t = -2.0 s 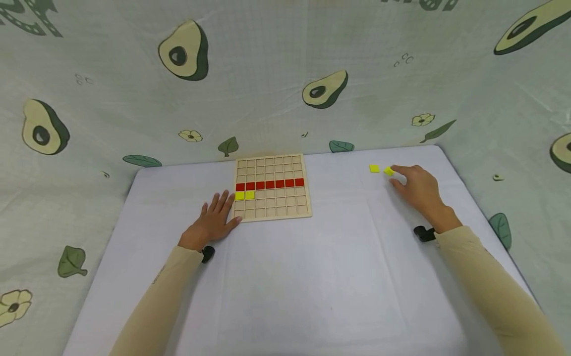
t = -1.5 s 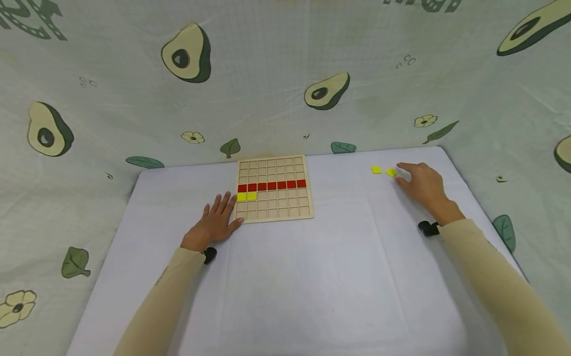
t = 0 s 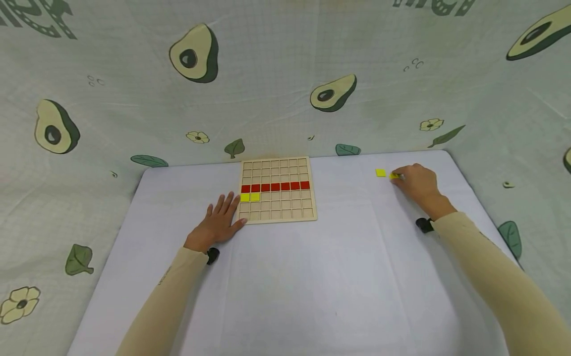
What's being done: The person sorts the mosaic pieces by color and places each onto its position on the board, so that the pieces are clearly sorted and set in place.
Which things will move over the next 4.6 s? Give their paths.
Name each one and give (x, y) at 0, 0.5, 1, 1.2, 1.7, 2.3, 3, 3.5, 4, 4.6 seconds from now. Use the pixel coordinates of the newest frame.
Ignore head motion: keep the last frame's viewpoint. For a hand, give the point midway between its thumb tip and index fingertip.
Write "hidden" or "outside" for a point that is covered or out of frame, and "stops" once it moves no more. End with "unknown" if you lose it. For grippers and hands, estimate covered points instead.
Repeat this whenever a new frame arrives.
yellow square mosaic tile: (394, 176) (392, 176) (391, 180) (388, 182) (373, 182) (352, 185) (328, 189) (310, 193) (295, 195) (286, 195)
right hand: (400, 177) (398, 177) (397, 181) (395, 184) (379, 184) (358, 185) (331, 190) (313, 193) (296, 196) (286, 195)

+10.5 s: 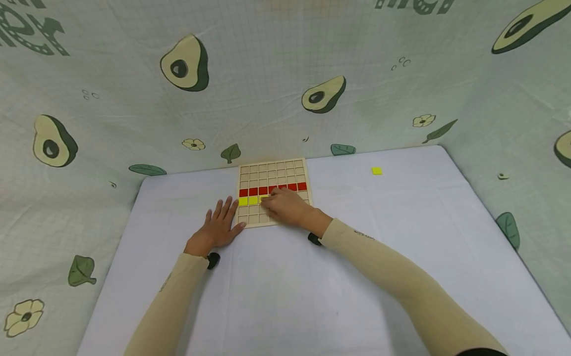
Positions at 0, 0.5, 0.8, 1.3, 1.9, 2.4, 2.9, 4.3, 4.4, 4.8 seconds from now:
right hand: (264, 210) (271, 206) (290, 197) (337, 184) (380, 176) (389, 172) (385, 172) (382, 174) stops

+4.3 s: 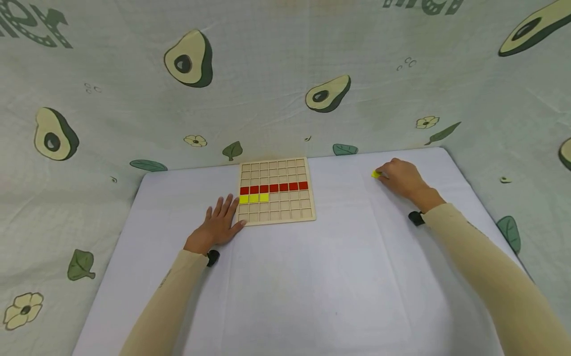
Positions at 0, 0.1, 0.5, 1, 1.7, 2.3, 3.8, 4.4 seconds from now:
yellow square mosaic tile: (377, 174) (376, 175) (374, 177) (369, 179) (358, 181) (346, 182) (306, 186) (292, 192)
right hand: (384, 175) (384, 176) (383, 178) (378, 179) (365, 182) (353, 183) (311, 188) (297, 194)

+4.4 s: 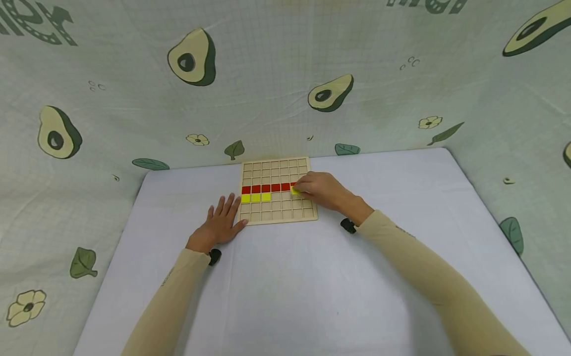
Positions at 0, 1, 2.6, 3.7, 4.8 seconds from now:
yellow square mosaic tile: (294, 191) (280, 197) stops
right hand: (299, 193) (282, 198) (279, 197) (279, 202) (278, 204)

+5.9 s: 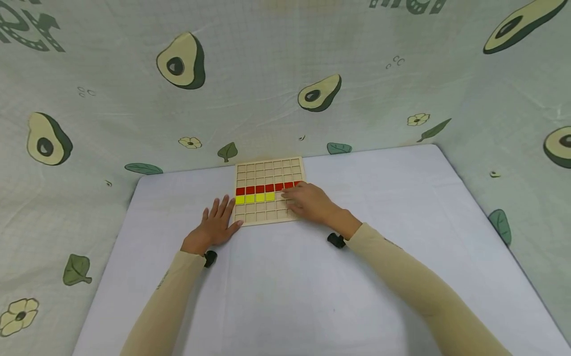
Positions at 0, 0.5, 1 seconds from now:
right hand: (286, 203) (314, 195) (343, 191)

